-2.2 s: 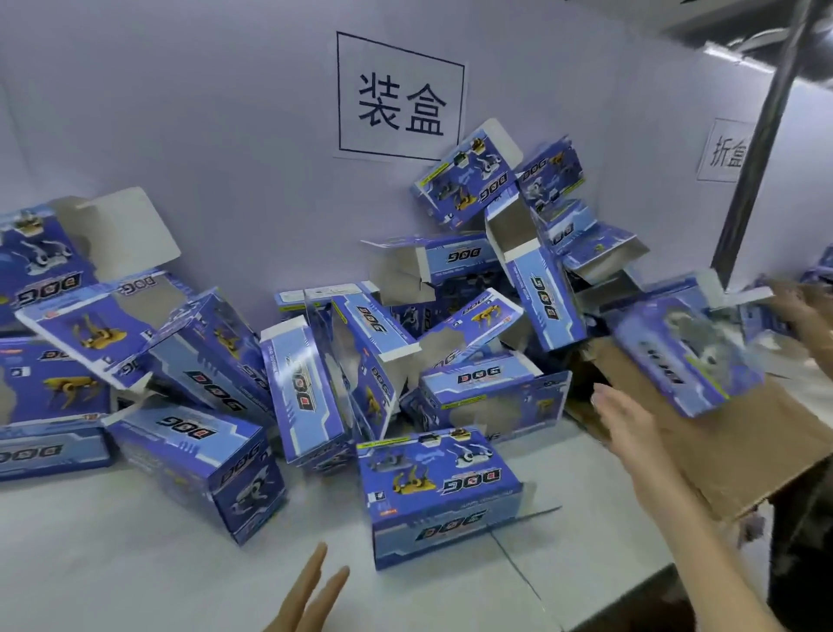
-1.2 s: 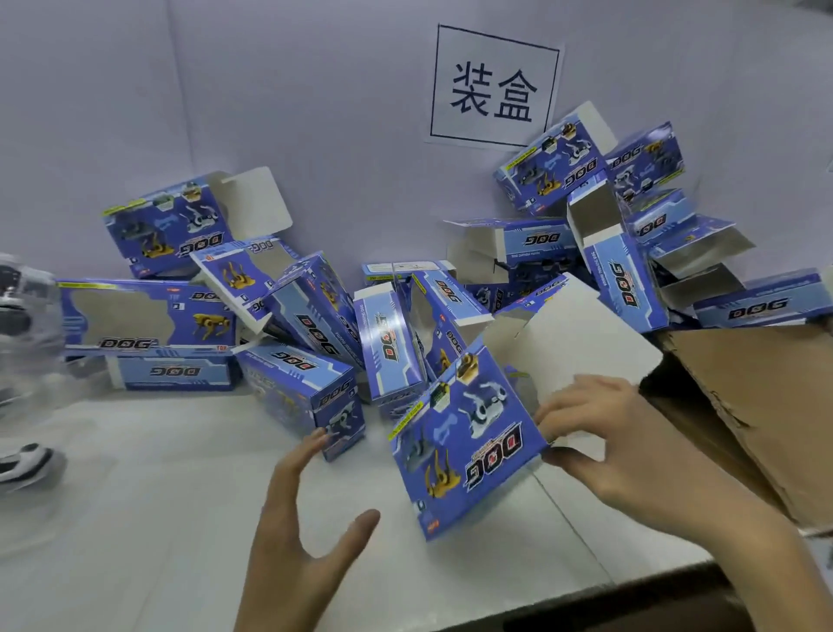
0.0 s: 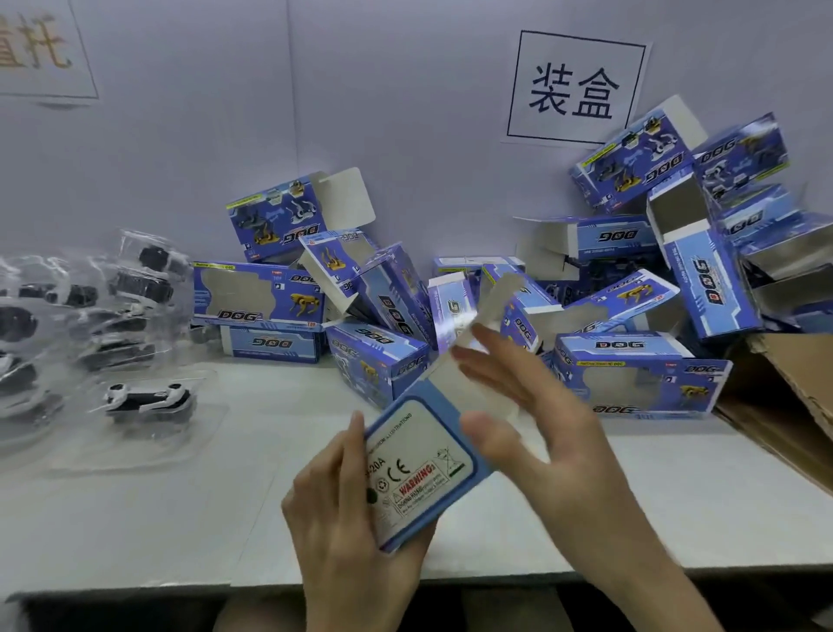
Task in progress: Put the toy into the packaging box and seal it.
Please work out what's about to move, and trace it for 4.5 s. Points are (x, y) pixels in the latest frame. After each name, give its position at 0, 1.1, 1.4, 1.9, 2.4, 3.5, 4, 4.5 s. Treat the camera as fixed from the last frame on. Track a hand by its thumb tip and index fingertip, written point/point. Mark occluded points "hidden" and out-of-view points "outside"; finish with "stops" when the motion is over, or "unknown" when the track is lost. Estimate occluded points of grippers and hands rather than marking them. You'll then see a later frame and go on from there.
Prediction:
blue DOG packaging box: (416, 463) (412, 461) (410, 454) (427, 432) (574, 348) (267, 454) (288, 487) (315, 475)
robot dog toy in clear tray: (148, 405) (148, 405) (148, 406) (266, 458) (463, 484) (523, 443) (485, 455) (390, 422)
left hand: (447, 497)/(352, 405) (373, 482)/(336, 399) (203, 432)/(174, 390) (326, 491)/(317, 475) (480, 472)/(495, 468) (303, 489)/(215, 424) (332, 518)/(291, 429) (386, 512)/(295, 434)
right hand: (466, 421)/(466, 329) (433, 491)/(477, 420) (417, 514)/(458, 429) (443, 480)/(468, 426) (563, 429)/(593, 376) (595, 512)/(582, 442) (522, 501)/(527, 426) (571, 433)/(550, 375)

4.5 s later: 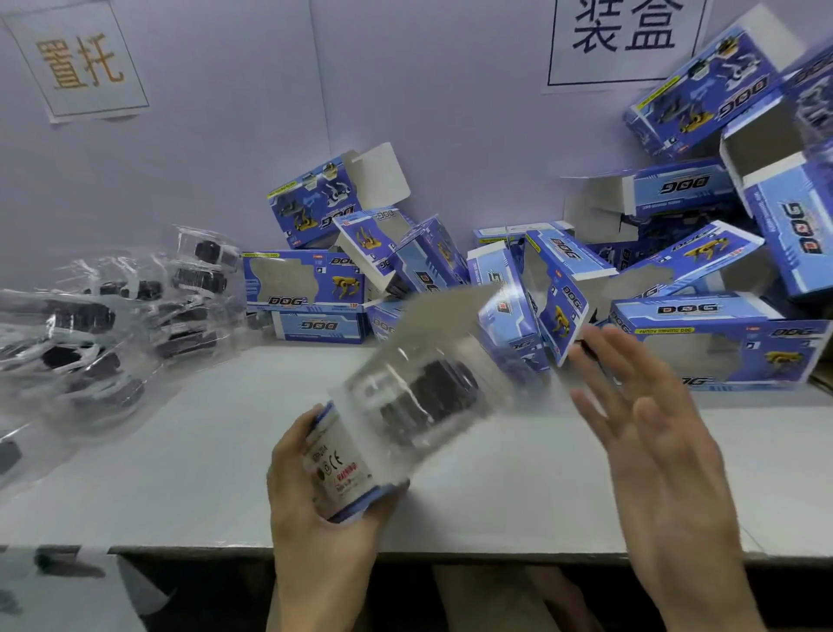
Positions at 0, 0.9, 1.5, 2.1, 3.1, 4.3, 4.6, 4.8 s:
blue DOG packaging box: (358, 450) (492, 460) (501, 468) (494, 474) (504, 462) stops
robot dog toy in clear tray: (427, 397) (470, 388) (470, 389) (471, 391) hidden hidden hidden hidden
left hand: (423, 486)/(330, 410) (487, 480)/(417, 400) (482, 423)/(443, 358) (493, 425)/(489, 329) (567, 440)/(528, 326) (552, 454)/(539, 346) (521, 412)/(535, 328) (493, 400)/(528, 334)
right hand: (620, 405)/(595, 341) (433, 255)/(478, 286) (444, 368)/(474, 397) (487, 284)/(484, 318) (567, 315)/(526, 348) (408, 237)/(477, 287) (394, 262)/(456, 292) (408, 236)/(442, 292)

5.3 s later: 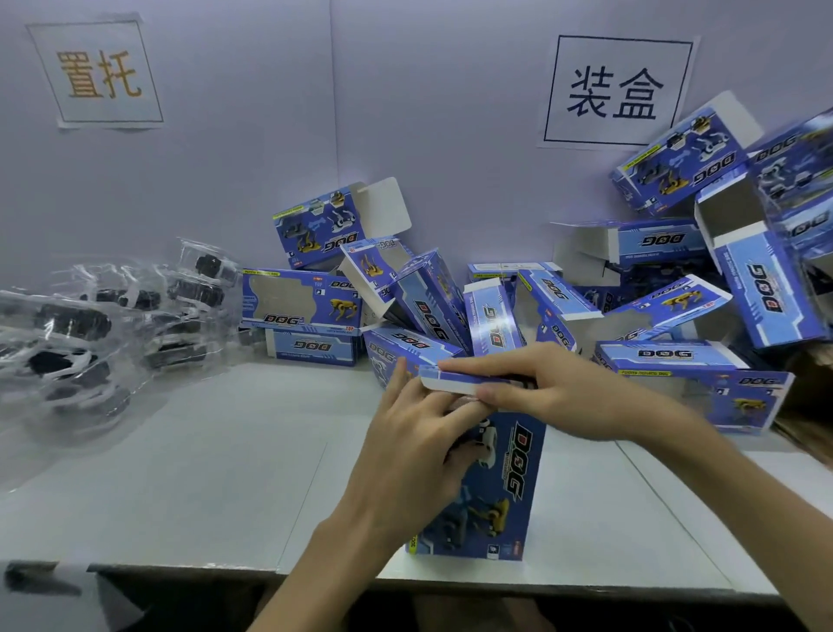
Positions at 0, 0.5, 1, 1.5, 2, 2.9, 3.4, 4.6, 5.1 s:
blue DOG packaging box: (476, 472) (476, 471) (478, 471) (477, 470) (480, 473) (475, 477) (480, 475) outside hidden
left hand: (475, 442)/(488, 403) (481, 455)/(474, 408) (487, 457)/(483, 403) (493, 447)/(496, 406) (440, 419)/(439, 390) (429, 405)/(450, 388) (458, 440)/(423, 360) (489, 558)/(507, 514) unknown
right hand: (476, 388)/(440, 365) (475, 392)/(428, 384) (490, 391)/(441, 390) (525, 400)/(511, 389) (524, 432)/(510, 401) (510, 422)/(494, 409) (516, 421)/(502, 409) (732, 477)/(728, 456) unknown

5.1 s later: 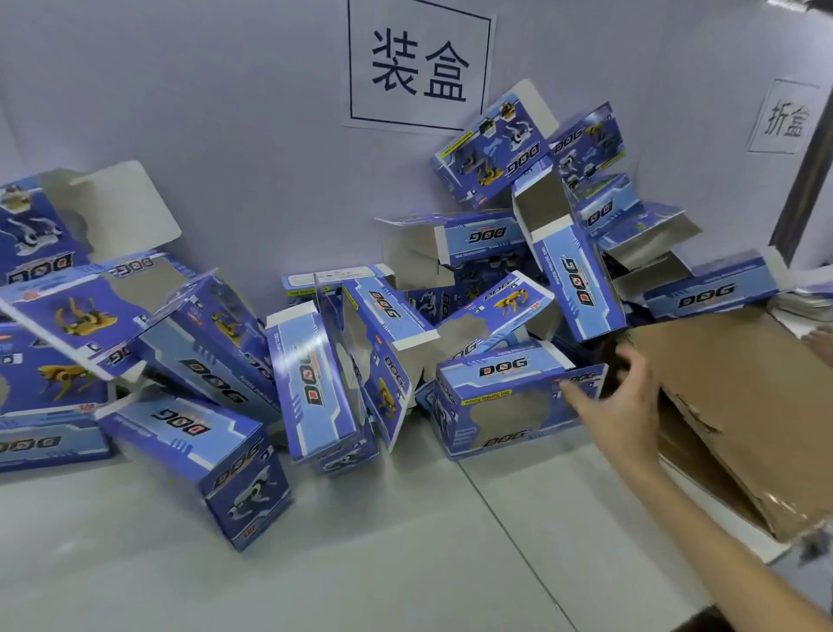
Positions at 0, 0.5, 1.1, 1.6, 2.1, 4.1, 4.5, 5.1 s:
blue DOG packaging box: (570, 265) hidden hidden hidden outside hidden hidden hidden
blue DOG packaging box: (513, 399) (513, 399) (495, 470) (460, 608) stops

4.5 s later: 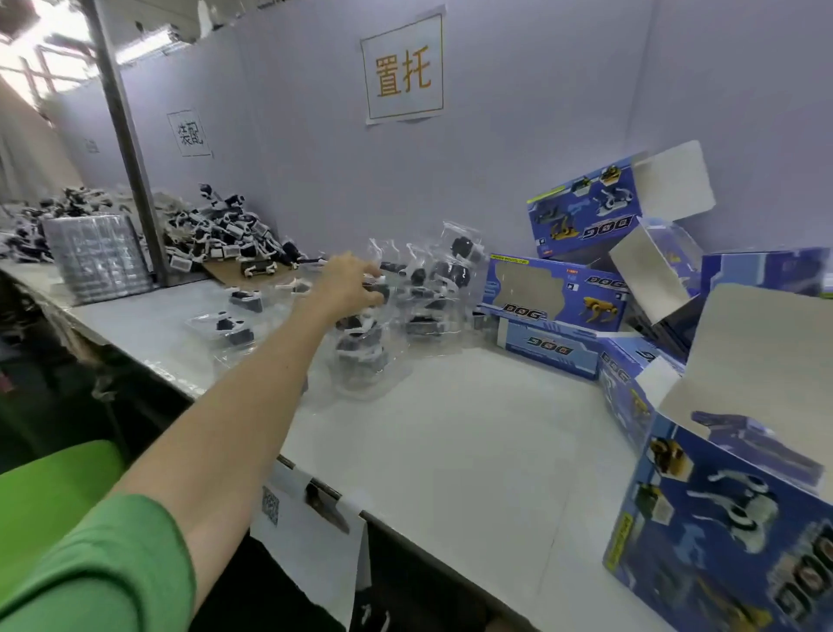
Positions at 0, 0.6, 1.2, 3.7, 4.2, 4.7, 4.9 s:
robot dog toy in clear tray: hidden hidden (774, 578) (774, 578) (774, 578) outside outside
robot dog toy in clear tray: hidden (402, 298) hidden (609, 456) stops

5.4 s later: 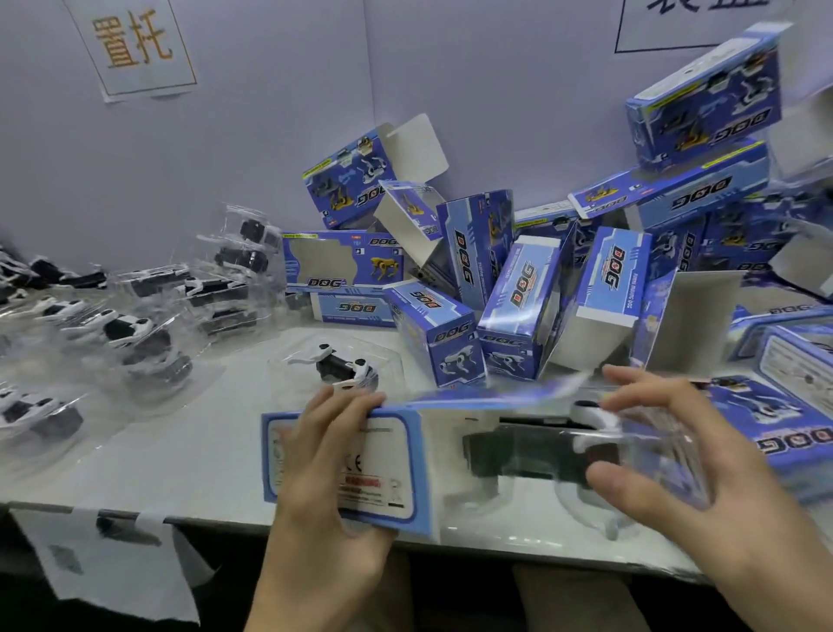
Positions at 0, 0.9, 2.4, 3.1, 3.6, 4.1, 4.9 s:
blue DOG packaging box: (358, 466) (490, 450) (515, 467) stops
robot dog toy in clear tray: (553, 452) (467, 373) hidden hidden hidden hidden hidden
left hand: (401, 504)/(391, 394) (486, 452)/(417, 376) (617, 399)/(556, 332) (616, 428)/(547, 368) (596, 427)/(567, 347) (599, 430)/(570, 362) (607, 429)/(571, 347)
right hand: (628, 538)/(598, 392) (754, 300)/(710, 349) (583, 328)/(605, 321) (590, 356)/(545, 354) (620, 306)/(589, 298) (425, 199)/(464, 247) (424, 239)/(497, 273)

